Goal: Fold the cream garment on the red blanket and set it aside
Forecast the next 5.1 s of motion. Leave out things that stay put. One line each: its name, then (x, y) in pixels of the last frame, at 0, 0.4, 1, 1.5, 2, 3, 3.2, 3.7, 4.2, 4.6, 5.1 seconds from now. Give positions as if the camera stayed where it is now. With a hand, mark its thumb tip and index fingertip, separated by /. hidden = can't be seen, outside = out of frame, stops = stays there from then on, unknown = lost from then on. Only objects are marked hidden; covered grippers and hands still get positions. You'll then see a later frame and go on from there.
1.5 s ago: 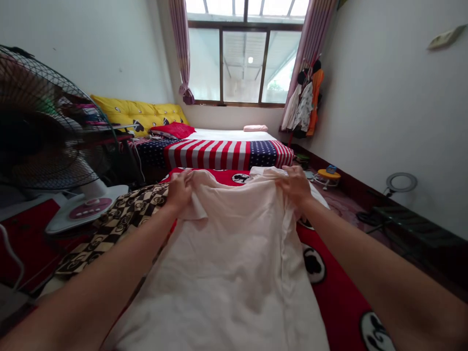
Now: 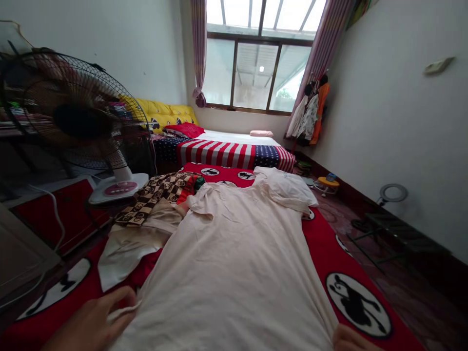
beige satin garment: (139, 239) (139, 239) (147, 245) (133, 245) (115, 249) (127, 237) stops

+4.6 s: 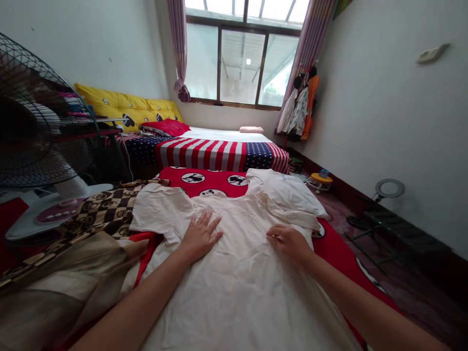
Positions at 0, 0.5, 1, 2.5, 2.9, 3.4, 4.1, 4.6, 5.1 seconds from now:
cream T-shirt: (238, 263) (239, 260) (241, 259) (239, 266) (240, 267) (230, 284) (240, 270) (238, 269) (231, 300)
left hand: (221, 233)/(221, 219) (221, 232)/(221, 219) (213, 200)/(210, 196) (231, 298)/(234, 263) (232, 300)/(233, 260) (207, 270)/(189, 244) (215, 240)/(205, 224) (213, 217)/(209, 205) (193, 306)/(198, 268)
right hand: (270, 239)/(264, 239) (284, 203)/(280, 197) (269, 200)/(270, 200) (317, 217)/(317, 211) (292, 214)/(294, 205) (258, 283)/(260, 253) (280, 242)/(288, 229) (272, 223)/(277, 212) (268, 307)/(266, 271)

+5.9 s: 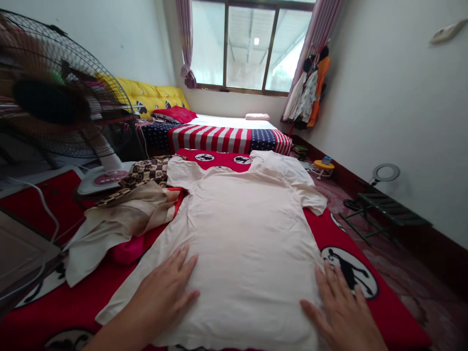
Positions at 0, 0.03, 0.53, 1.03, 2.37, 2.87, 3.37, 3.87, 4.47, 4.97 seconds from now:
cream T-shirt: (241, 239) (242, 238) (240, 226) (239, 215) (237, 228) (244, 231) (259, 233) (255, 235) (254, 224) (252, 222)
left hand: (201, 283)/(203, 254) (205, 278)/(206, 252) (181, 238)/(180, 231) (177, 179)/(172, 180) (146, 270)/(146, 264) (169, 262)/(171, 260) (235, 297)/(238, 283) (220, 277)/(225, 274) (230, 195)/(231, 191) (236, 188)/(237, 181)
right hand: (297, 296)/(312, 262) (293, 295)/(305, 260) (291, 254)/(287, 241) (239, 228)/(234, 226) (232, 185)/(236, 188) (240, 157)/(236, 156) (255, 172)/(254, 174) (229, 261)/(223, 232) (260, 182)/(261, 178) (258, 173)/(262, 174)

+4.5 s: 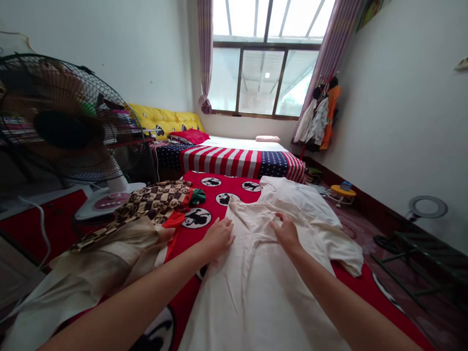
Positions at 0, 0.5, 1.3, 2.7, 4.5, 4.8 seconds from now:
cream T-shirt: (263, 273) (261, 267) (259, 273) (267, 286) hidden hidden
left hand: (234, 236)/(236, 230) (243, 224)/(245, 214) (243, 215)/(235, 204) (244, 220)/(247, 215) unknown
right hand: (271, 221)/(273, 215) (270, 207)/(273, 208) (258, 233)/(261, 220) (292, 226)/(289, 219) unknown

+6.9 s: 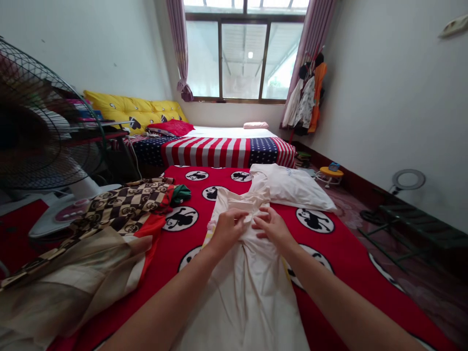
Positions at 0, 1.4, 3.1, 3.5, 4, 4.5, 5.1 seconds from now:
cream T-shirt: (241, 268) (243, 258) (240, 345) (240, 345) (242, 329) (244, 316) (245, 297)
left hand: (246, 216)/(252, 215) (241, 214)/(244, 203) outside outside unknown
right hand: (256, 214)/(257, 210) (268, 191)/(271, 195) outside outside unknown

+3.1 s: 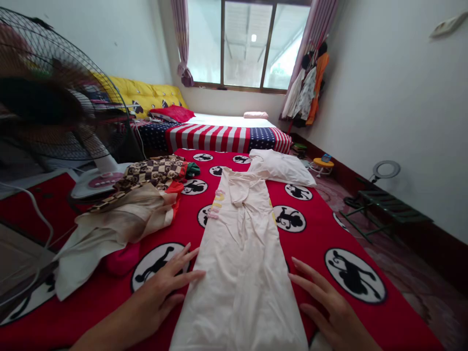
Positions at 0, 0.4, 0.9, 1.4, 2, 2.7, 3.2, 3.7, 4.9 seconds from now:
cream T-shirt: (241, 249) (241, 249) (243, 242) (244, 236) (243, 236) (244, 231) (243, 234) (244, 239) (242, 241)
left hand: (176, 286)/(203, 273) (199, 312)/(217, 300) unknown
right hand: (304, 303)/(289, 278) (290, 289)/(280, 291) unknown

